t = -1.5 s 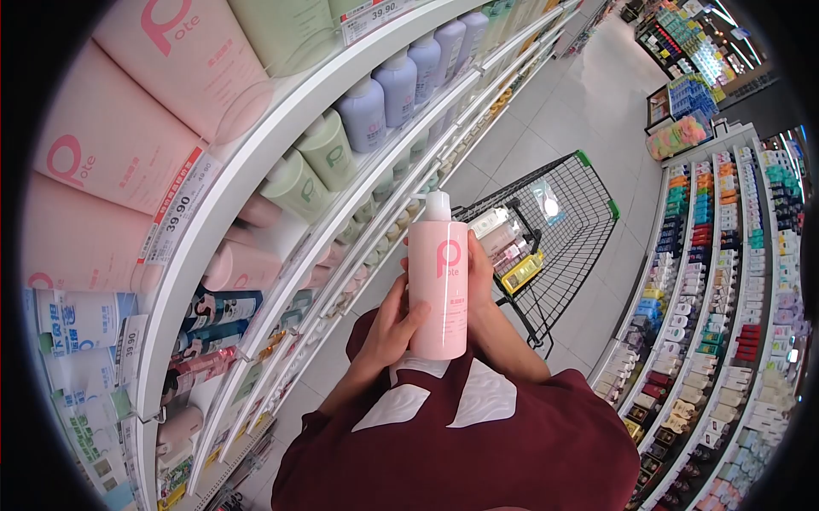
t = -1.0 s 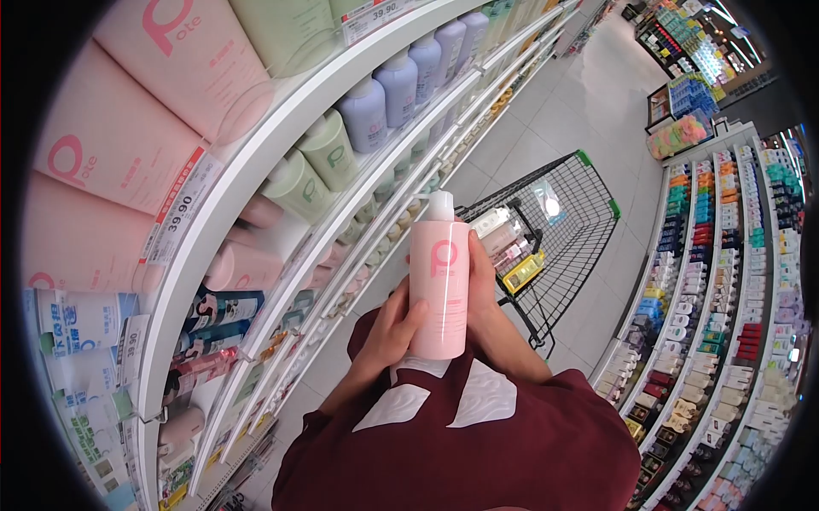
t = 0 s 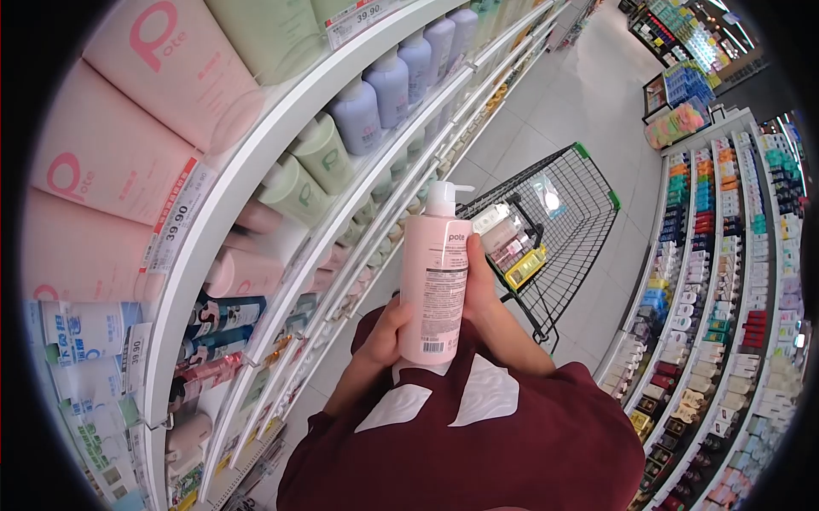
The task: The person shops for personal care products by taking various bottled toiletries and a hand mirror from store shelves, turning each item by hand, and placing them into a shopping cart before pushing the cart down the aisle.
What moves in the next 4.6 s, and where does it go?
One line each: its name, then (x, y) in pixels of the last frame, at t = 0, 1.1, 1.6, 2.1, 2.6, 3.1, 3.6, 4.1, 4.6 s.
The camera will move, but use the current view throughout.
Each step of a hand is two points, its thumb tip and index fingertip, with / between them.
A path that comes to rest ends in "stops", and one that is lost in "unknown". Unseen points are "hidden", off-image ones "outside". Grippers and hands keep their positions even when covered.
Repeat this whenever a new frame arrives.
pink pump bottle: (434, 284) (434, 288) (449, 277) (456, 284) (496, 276) (561, 250) (528, 232) (495, 217) (495, 212)
wire shopping cart with green trim: (541, 239) (541, 239) (541, 239) (541, 239) (541, 239) (541, 239) (539, 221) (538, 211) (539, 208)
left hand: (405, 301)/(441, 288) (397, 302)/(447, 297) (441, 309)/(440, 272) (416, 299)/(468, 302) (459, 320)/(465, 293) (533, 269)/(530, 254) (498, 236)/(494, 230) stops
right hand: (471, 234)/(424, 234) (484, 243)/(434, 224) (483, 229)/(462, 210) (497, 234)/(462, 217) (517, 282)/(476, 256) (551, 266)/(536, 264) (520, 234)/(516, 242) (487, 217)/(491, 225) (489, 212)/(491, 217)

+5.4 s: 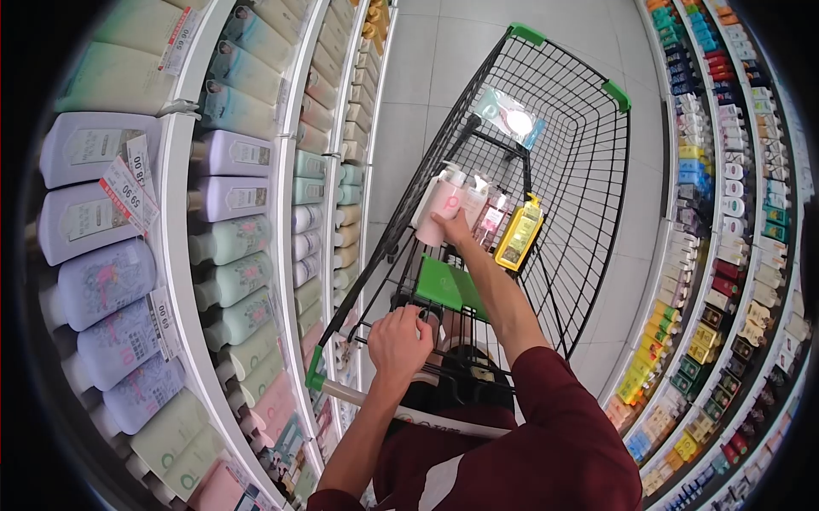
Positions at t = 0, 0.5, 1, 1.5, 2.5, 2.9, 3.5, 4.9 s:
pale green pump bottle: (191, 465) (191, 465) (191, 465) (191, 465) (180, 463) outside outside outside
wire shopping cart with green trim: (486, 215) (488, 212) (484, 224) (466, 299) (407, 486) stops
left hand: (417, 321)/(416, 313) (416, 320)/(415, 313) (416, 320)/(412, 316) (409, 347)/(408, 334) (189, 486)/(172, 475) outside outside outside
right hand: (430, 214)/(448, 205) (443, 220)/(465, 213) (464, 262)/(470, 249) (484, 357)/(480, 344) (349, 463)/(340, 457) (338, 468)/(332, 462) outside outside/(294, 508)

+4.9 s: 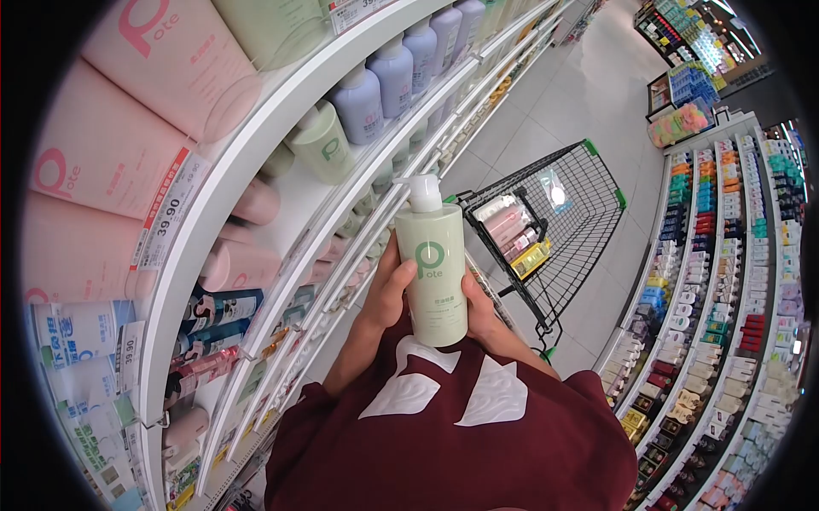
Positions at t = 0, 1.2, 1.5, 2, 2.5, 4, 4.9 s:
pale green pump bottle: (434, 271) (432, 290) (440, 287) (440, 282) (469, 271) (564, 238) (561, 183)
wire shopping cart with green trim: (540, 234) (540, 234) (540, 234) (540, 234) (540, 234) (556, 212) (563, 190)
left hand: (412, 263)/(418, 221) (384, 265)/(464, 279) (392, 266)/(454, 274) (411, 292)/(441, 263) (434, 287)/(451, 258) (503, 247)/(501, 235) (518, 235)/(515, 224)
right hand: (467, 276)/(433, 244) (457, 295)/(441, 245) (466, 296)/(447, 245) (469, 287)/(478, 228) (476, 277)/(484, 223) (545, 248)/(538, 257) (531, 245)/(531, 245)

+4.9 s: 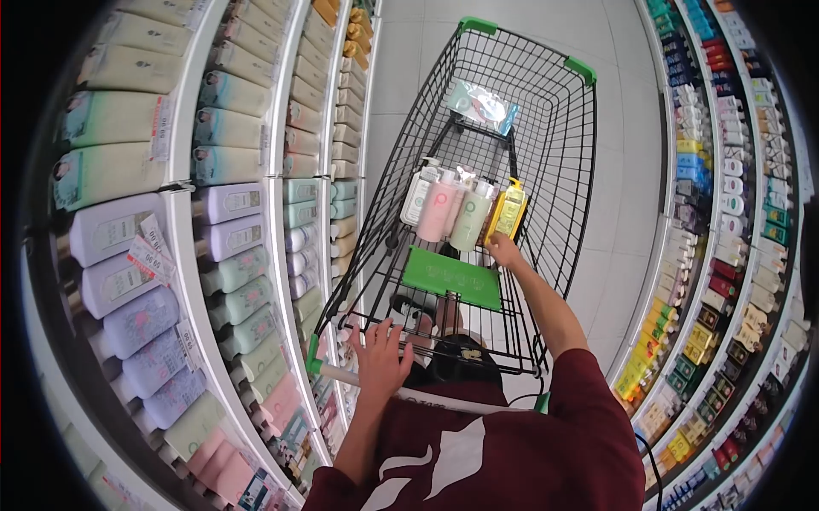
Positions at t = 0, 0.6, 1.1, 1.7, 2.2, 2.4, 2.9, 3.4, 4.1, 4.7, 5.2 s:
lavender pump bottle: (151, 385) (151, 385) (151, 385) (151, 385) (151, 385) (151, 385) (151, 398) (156, 400) (206, 410) (295, 288) (308, 283)
wire shopping cart with green trim: (467, 204) (457, 188) (470, 172) (464, 122) (476, 102) (463, 95) (474, 79) stops
red and white price tag: hidden (146, 259) (146, 259) hidden hidden hidden hidden hidden hidden (154, 269) (169, 236)
left hand: (407, 346)/(399, 329) (404, 321)/(400, 310) (400, 323)/(397, 303) (373, 261)/(371, 244) (160, 397)/(147, 395) (158, 417)/(146, 416) (125, 403)/(127, 408) (150, 416)/(145, 420) (190, 486)/(160, 457) (139, 338)/(135, 331) (138, 290)/(142, 280)
right hand: (486, 244)/(490, 235) (530, 300)/(528, 293) (518, 353)/(531, 327) (509, 318)/(516, 288) (505, 285)/(505, 262) (455, 277)/(439, 262) (400, 276)/(382, 270) (395, 255)/(376, 250) (245, 448)/(160, 390) (279, 361)/(262, 291) (285, 360)/(274, 272)

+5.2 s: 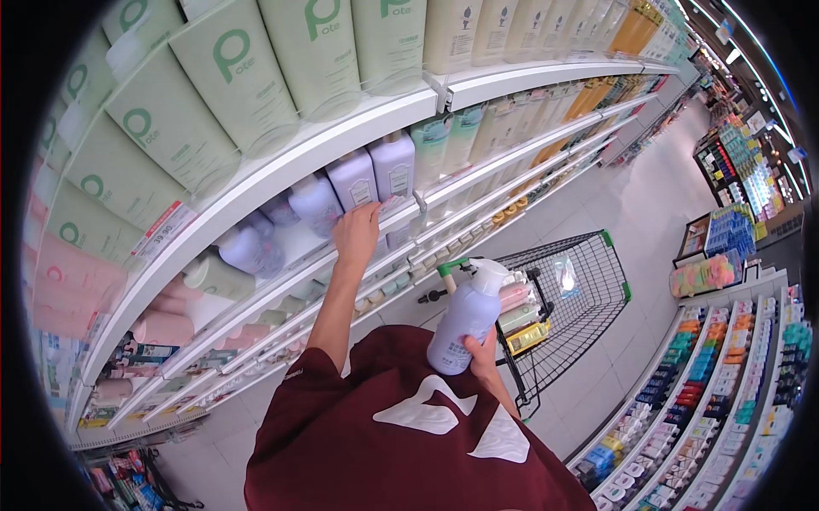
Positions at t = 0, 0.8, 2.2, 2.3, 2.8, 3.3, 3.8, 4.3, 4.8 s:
lavender pump bottle: (465, 323) (469, 325) (471, 324) (471, 324) (470, 325) (469, 324) (496, 337) (527, 363) (552, 384)
left hand: (376, 209)/(377, 207) (383, 211)/(384, 208) (371, 207)/(372, 202) (373, 209)/(373, 204) (377, 215)/(383, 208) (442, 274)/(444, 265) (489, 327)/(497, 310) (523, 350)/(527, 341) (557, 385)/(561, 366)
right hand: (463, 339)/(468, 309) (469, 340)/(475, 311) (474, 335)/(474, 312) (475, 335)/(474, 313) (471, 336)/(475, 311) (473, 333)/(474, 307) (525, 341)/(509, 317) (552, 369)/(540, 350) (566, 386)/(547, 369)

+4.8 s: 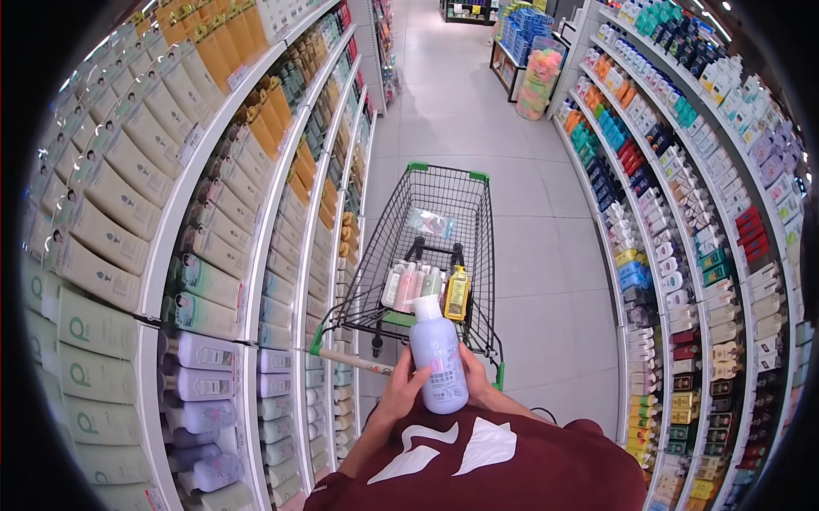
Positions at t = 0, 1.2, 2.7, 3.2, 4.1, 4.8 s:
lavender pump bottle: (438, 360) (452, 355) (475, 321) (465, 319) (468, 313) (471, 306)
wire shopping cart with green trim: (426, 266) (426, 266) (428, 269) (424, 279) (436, 310) (436, 312)
left hand: (428, 367)/(426, 342) (407, 348)/(470, 327) (420, 317)/(401, 304) (421, 333)/(419, 338) (454, 356)/(445, 347) (449, 361)/(445, 348)
right hand: (460, 342)/(432, 347) (484, 318)/(448, 336) (497, 315)/(466, 317) (470, 319)/(463, 319) (460, 312)/(476, 315) (464, 315)/(483, 311)

